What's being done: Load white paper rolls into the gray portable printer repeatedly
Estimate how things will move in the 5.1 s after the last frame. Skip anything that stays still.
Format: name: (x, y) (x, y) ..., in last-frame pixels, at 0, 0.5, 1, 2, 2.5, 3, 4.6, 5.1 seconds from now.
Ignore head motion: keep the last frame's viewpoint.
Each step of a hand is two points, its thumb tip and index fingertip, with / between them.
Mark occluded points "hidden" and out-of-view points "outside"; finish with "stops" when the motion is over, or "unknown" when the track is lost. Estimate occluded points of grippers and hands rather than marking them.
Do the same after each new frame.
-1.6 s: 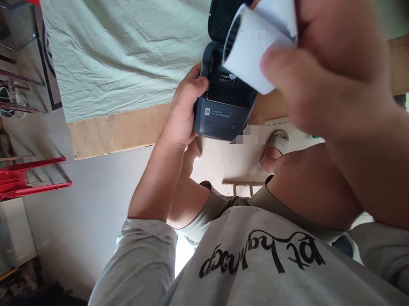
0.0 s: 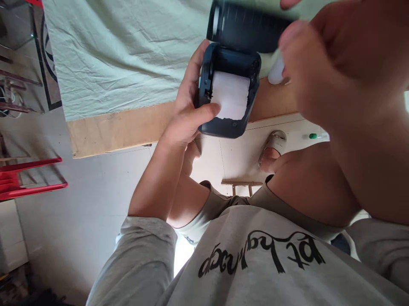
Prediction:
gray portable printer: (229, 90) (229, 89) (229, 89) (224, 82) (223, 87) (228, 90) stops
white paper roll with narrow core: (277, 70) (277, 70) (277, 70) (277, 70) (277, 70) (277, 70) (277, 70) (282, 63)
left hand: (219, 107)/(220, 45) (221, 69)/(224, 69) (208, 61)/(226, 62) (199, 72)/(204, 80) (199, 62)/(219, 73) (206, 65)/(221, 71) (206, 69)/(232, 72) (204, 68)/(234, 68)
right hand: (303, 29)/outside (239, 93)/(252, 52) (233, 103)/(246, 60) (238, 104)/(251, 37) (260, 70)/(252, 92) (259, 69)/(253, 53) unknown

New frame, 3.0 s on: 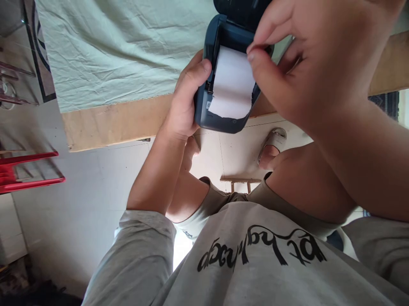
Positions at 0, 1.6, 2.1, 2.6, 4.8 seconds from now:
white paper roll with wide core: (233, 76) hidden hidden hidden (328, 30)
white paper roll with narrow core: (306, 38) (306, 38) (301, 40) (297, 41) hidden
left hand: (209, 51)/(225, 60) (208, 57)/(236, 61) (207, 55)/(238, 57) (211, 58)/(234, 61) (224, 67)/(230, 62)

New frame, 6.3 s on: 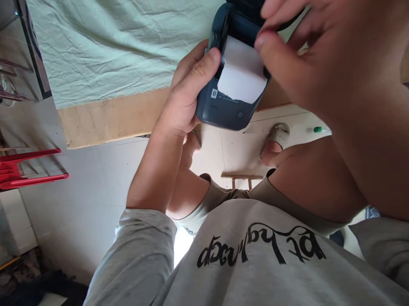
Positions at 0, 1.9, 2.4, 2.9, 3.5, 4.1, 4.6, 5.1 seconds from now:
white paper roll with wide core: hidden hidden hidden (278, 16) (234, 50) (233, 68) hidden hidden
white paper roll with narrow core: (243, 68) (304, 23) stops
left hand: (218, 42)/(230, 61) (215, 37)/(232, 54) (212, 38)/(231, 52) (212, 38)/(225, 43) (209, 36)/(227, 52) (227, 72)/(230, 9) (227, 69)/(223, 9) (222, 39)/(224, 55)

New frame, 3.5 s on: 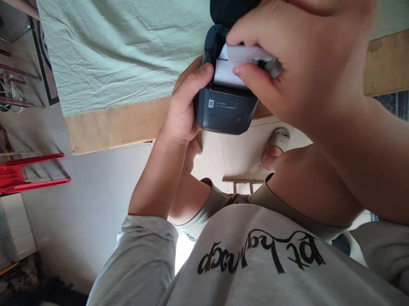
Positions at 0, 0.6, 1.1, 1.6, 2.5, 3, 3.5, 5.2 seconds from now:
gray portable printer: (229, 83) (230, 84) (232, 81) (234, 80) (229, 72) (228, 78) (230, 78) (227, 83)
white paper roll with wide core: (234, 68) (235, 83) hidden hidden hidden (233, 75) (233, 75) hidden
left hand: (210, 55)/(227, 69) (227, 87)/(229, 32) (227, 85)/(223, 32) (222, 58)/(224, 71) (200, 57)/(212, 62) (202, 49)/(221, 55) (202, 55)/(218, 58) (208, 55)/(222, 65)

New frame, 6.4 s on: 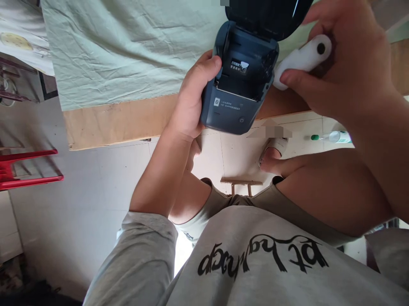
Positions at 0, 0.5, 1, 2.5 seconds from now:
white paper roll with narrow core: (304, 59) (310, 50) (266, 42) hidden
left hand: (219, 54)/(234, 60) (220, 56)/(237, 61) (223, 65)/(235, 59) (215, 86)/(237, 34)
right hand: (286, 80)/(299, 22) (297, 70)/(300, 23) (280, 62)/(274, 10) (274, 77)/(288, 8)

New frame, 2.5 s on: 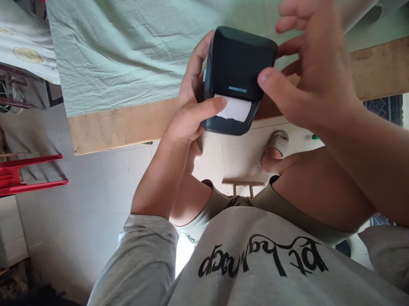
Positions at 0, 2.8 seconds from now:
gray portable printer: (238, 81) (221, 74)
left hand: (211, 90)/(230, 41) (194, 66)/(202, 54)

